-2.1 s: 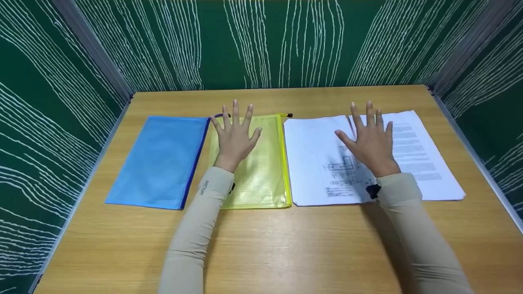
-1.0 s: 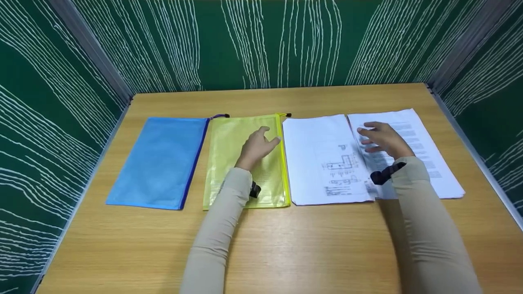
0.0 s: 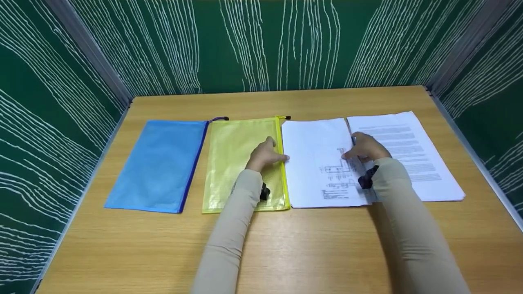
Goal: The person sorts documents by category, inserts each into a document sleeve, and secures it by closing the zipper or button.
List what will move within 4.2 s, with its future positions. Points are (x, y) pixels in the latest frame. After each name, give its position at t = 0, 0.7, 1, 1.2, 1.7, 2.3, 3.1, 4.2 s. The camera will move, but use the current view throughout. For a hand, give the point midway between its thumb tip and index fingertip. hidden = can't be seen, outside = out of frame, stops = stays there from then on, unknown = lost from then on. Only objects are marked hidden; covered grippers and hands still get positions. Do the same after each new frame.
white document with technical drawing: (324, 163) (323, 162) (323, 162) (324, 162) (324, 160) (326, 154) (325, 149) (318, 153)

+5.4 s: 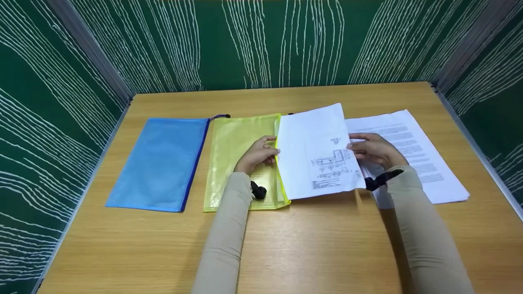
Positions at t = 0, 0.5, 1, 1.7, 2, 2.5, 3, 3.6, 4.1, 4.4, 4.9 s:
white document with technical drawing: (315, 153) (312, 153) (308, 154) (300, 155) (295, 156) (290, 156) (285, 157) (278, 158) (274, 158) (271, 159) (267, 159)
right hand: (358, 139) (355, 140) (350, 141) (342, 142) (337, 143) (332, 145) (327, 145) (320, 145) (316, 145) (312, 145) (310, 145)

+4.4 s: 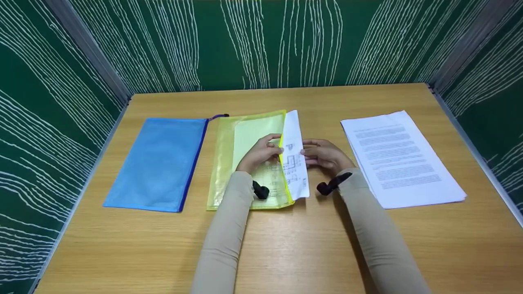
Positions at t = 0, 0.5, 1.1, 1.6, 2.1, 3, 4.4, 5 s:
white document with technical drawing: (269, 159) (266, 160) (261, 160) (258, 161) (255, 161) stops
left hand: (294, 142) (295, 142) (295, 142) (295, 142) (294, 142) (293, 142) (300, 144) (292, 130)
right hand: (310, 146) (308, 146) (304, 148) (299, 149) (296, 151) (294, 151) (314, 133) (314, 123)

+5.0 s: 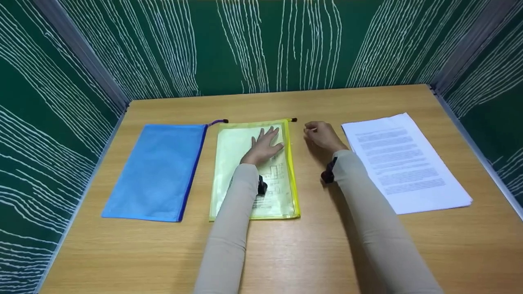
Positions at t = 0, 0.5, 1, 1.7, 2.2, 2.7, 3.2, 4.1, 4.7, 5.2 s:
right hand: (315, 127) (304, 122) (301, 121) (312, 125) (313, 128) (312, 131) (311, 135) (314, 139) stops

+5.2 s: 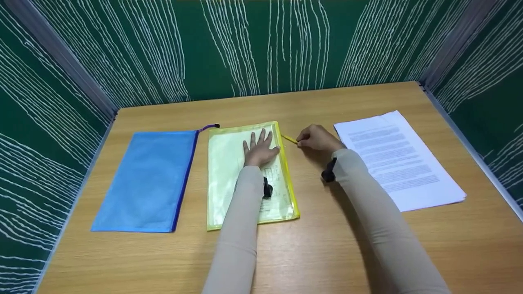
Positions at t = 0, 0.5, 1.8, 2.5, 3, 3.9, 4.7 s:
right hand: (307, 142) (308, 144) (311, 150) (312, 152) (314, 155) (317, 161) (321, 169)

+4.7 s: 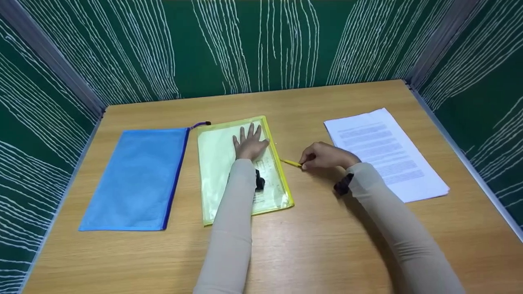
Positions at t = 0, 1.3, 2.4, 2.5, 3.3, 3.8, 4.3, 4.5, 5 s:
right hand: (312, 165) (319, 180) (327, 196) (329, 199) (332, 204) (330, 198) (327, 191) (323, 188) (314, 169)

